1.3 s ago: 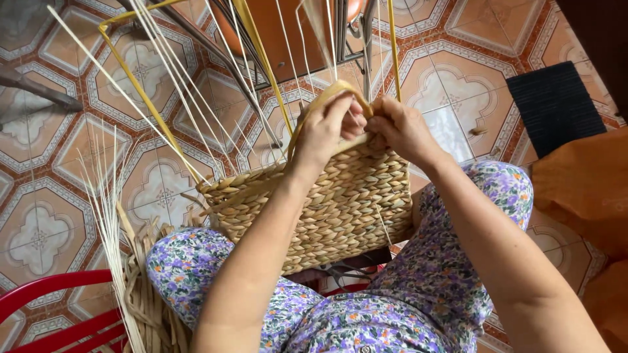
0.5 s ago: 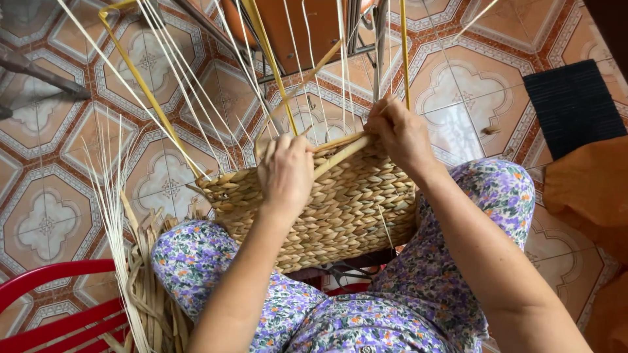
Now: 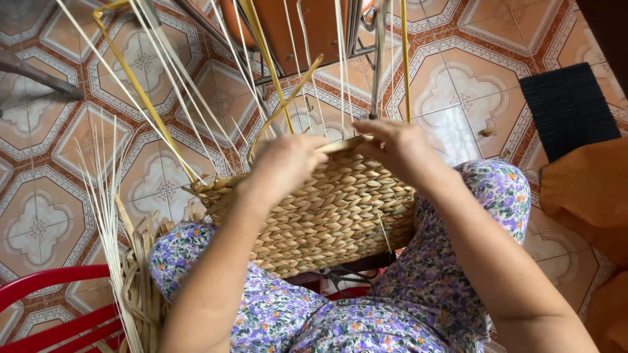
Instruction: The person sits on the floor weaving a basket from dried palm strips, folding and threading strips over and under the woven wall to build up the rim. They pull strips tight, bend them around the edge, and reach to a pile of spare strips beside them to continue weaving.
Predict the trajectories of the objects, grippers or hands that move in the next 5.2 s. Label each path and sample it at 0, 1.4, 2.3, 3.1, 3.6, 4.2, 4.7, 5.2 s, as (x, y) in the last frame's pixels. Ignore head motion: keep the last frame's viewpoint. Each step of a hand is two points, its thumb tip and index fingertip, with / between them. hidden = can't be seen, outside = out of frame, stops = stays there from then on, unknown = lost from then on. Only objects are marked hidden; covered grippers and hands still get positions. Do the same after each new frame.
woven basket with yellow frame: (320, 206) (317, 209) (317, 222) (312, 217) (314, 211) (313, 217) (317, 218) (309, 222)
short dried palm strip: (289, 98) (311, 164) (319, 167) (323, 176) (326, 173) (297, 167) (257, 129) (353, 75)
short dried palm strip: (334, 147) (316, 175) hidden (262, 125) (297, 142) (221, 165) stops
left hand: (320, 156)/(330, 149) (296, 183)/(286, 182) (310, 175)/(308, 161) (283, 130)/(312, 133) (313, 157)/(308, 149) (289, 170)/(293, 168) (289, 202)/(270, 188) (337, 141)/(339, 132)
right hand: (365, 140)/(360, 122) (355, 131)/(359, 128) (348, 164)/(345, 151) (348, 136)/(348, 135) (352, 142)/(350, 136) (340, 157)/(336, 140) (333, 155)/(335, 146) (348, 142)/(344, 138)

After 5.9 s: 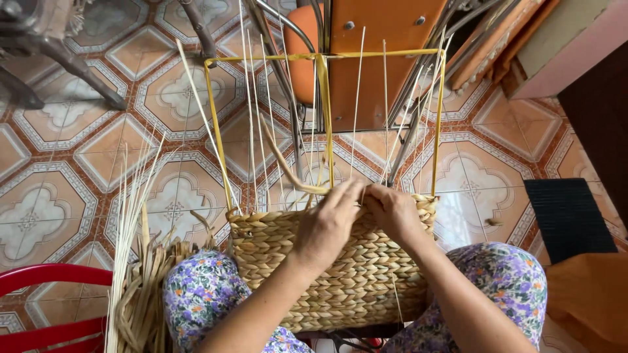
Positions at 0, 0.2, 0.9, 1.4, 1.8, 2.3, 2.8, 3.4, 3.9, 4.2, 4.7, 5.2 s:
short dried palm strip: (299, 184) (294, 206) (317, 214) (283, 221) (296, 219) (302, 134) (266, 154) (318, 196) (326, 127) (307, 151) (280, 229) (285, 227)
short dried palm strip: (336, 218) (346, 228) (339, 225) (342, 220) (299, 210) (273, 213) (320, 224) (231, 210) (231, 210) (231, 210) (257, 214) (279, 218)
left hand: (364, 207)/(367, 193) (341, 210)/(337, 201) (312, 221)/(308, 221) (331, 244)/(326, 221) (256, 217)/(253, 204) (359, 163)/(356, 169) (318, 205)/(319, 202) (308, 201)/(306, 190) (333, 182)/(324, 150) (325, 168)/(328, 178) (301, 230)/(288, 221) (259, 238)/(249, 226)
right hand: (370, 200)/(366, 192) (367, 206)/(364, 199) (366, 193)/(366, 187) (383, 186)/(380, 183) (353, 210)/(350, 198) (363, 194)/(365, 191) (351, 199)/(348, 195) (335, 208)/(335, 194) (347, 188)/(352, 180) (345, 191)/(345, 188) (366, 180)/(359, 171) (327, 211)/(322, 198)

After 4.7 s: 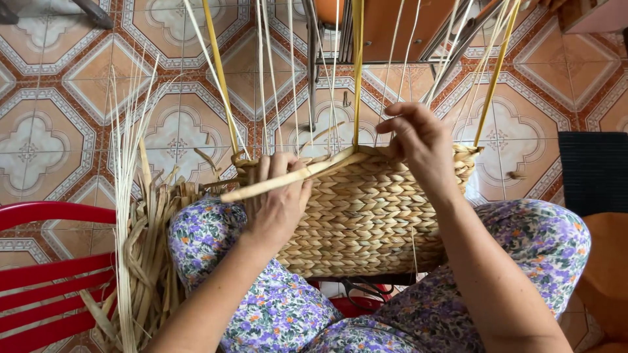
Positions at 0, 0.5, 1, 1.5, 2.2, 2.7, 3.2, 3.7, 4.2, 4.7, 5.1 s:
long dried palm strip: hidden hidden hidden hidden hidden hidden hidden hidden (145, 192) (148, 202) (174, 198)
short dried palm strip: (289, 177) (298, 175) (395, 74) (320, 156) (307, 163) (318, 163) (267, 161) (294, 163) (275, 168) stops
short dried palm strip: (271, 158) (296, 163) (306, 179) (315, 192) (299, 206) (305, 183) (310, 161) (308, 219) (309, 220) (314, 214) (316, 212)
left hand: (314, 180)/(300, 169) (275, 186)/(263, 171) (357, 138)/(350, 139) (309, 160)/(306, 156) (283, 177)/(273, 181) (301, 173)/(303, 169) (324, 173)/(318, 153) (271, 169)/(269, 164) (138, 182)/(135, 178) (151, 150)/(148, 155) unknown
right hand: (393, 126)/(386, 115) (345, 160)/(340, 145) (358, 144)/(356, 140) (344, 150)/(345, 144) (343, 146)/(350, 147) (341, 154)/(340, 142) (342, 159)/(341, 152) (342, 186)/(326, 176) (340, 182)/(324, 180) (343, 183)/(327, 180) (343, 180)/(328, 176)

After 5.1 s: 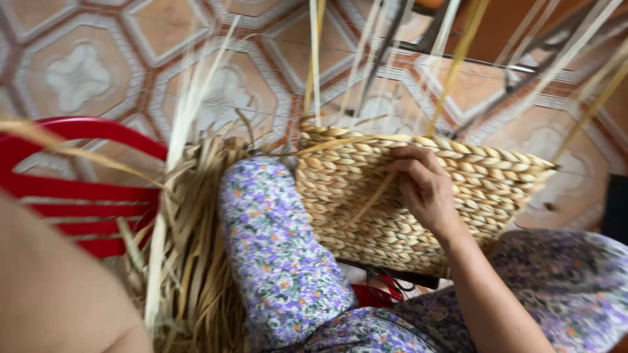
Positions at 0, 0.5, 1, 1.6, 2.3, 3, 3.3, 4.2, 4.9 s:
woven basket with yellow frame: (407, 198) (406, 207) (406, 206) (404, 208) (406, 212) (404, 209) (405, 210) (403, 208) (407, 205)
long dried palm strip: (226, 151) (281, 154) (276, 145) (271, 145) (266, 158) (268, 161) (277, 126) (284, 130) (307, 143)
short dried palm strip: (334, 143) hidden hidden hidden hidden hidden hidden hidden (339, 155)
short dried palm strip: (373, 199) (381, 197) (390, 203) (415, 151) (449, 83) hidden hidden (367, 165) (351, 173)
right hand: (406, 174)/(393, 166) (424, 137)/(427, 121) (431, 162)/(439, 163) (427, 126)/(431, 124) (419, 136)/(421, 133) (407, 133)/(407, 126) (405, 140)/(400, 124) (389, 139)/(385, 131) (386, 135)/(390, 132)

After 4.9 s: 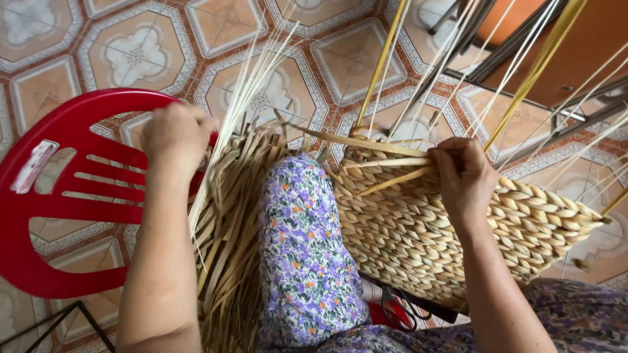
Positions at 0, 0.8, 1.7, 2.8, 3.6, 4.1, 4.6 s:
bundle of thin white sticks: (218, 147) (169, 126) (404, 120) (465, 102) (467, 104) (460, 105) (447, 102)
long dried palm strip: (358, 144) (371, 145) (375, 137) stops
left hand: (222, 121)/(209, 129) (164, 46)/(180, 41) unknown
right hand: (437, 151)/(443, 149) (441, 151)/(442, 151) (403, 244)/(384, 208) (456, 191)/(449, 176) (499, 127)/(490, 121) (539, 91)/(521, 82) (562, 47)/(542, 58)

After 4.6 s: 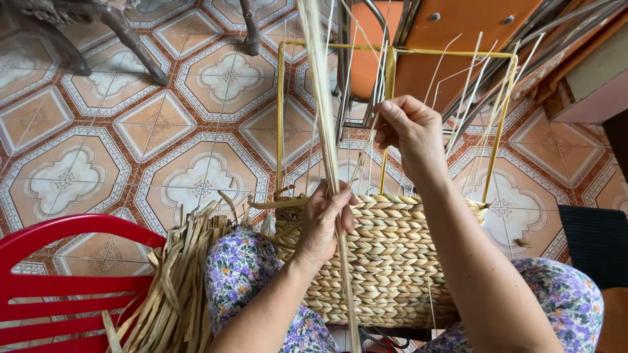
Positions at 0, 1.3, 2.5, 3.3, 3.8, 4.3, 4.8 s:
bundle of thin white sticks: (330, 162) (343, 161) (287, 159) (340, 161) (340, 164) (284, 172) (199, 225)
single thin white stick: hidden hidden (410, 152) (407, 105) (427, 102) (583, 56) (417, 129)
left hand: (343, 194)/(348, 193) (353, 196)/(352, 190) (321, 181)/(335, 186) (367, 213)/(364, 212) (363, 208)/(363, 209) (304, 199)/(312, 202) unknown
right hand: (389, 103)/(381, 112) (366, 156)/(362, 154) (407, 182)/(405, 177) (391, 156)/(388, 160) (399, 148)/(400, 150) (550, 109)/(545, 118) (415, 164)/(425, 149)

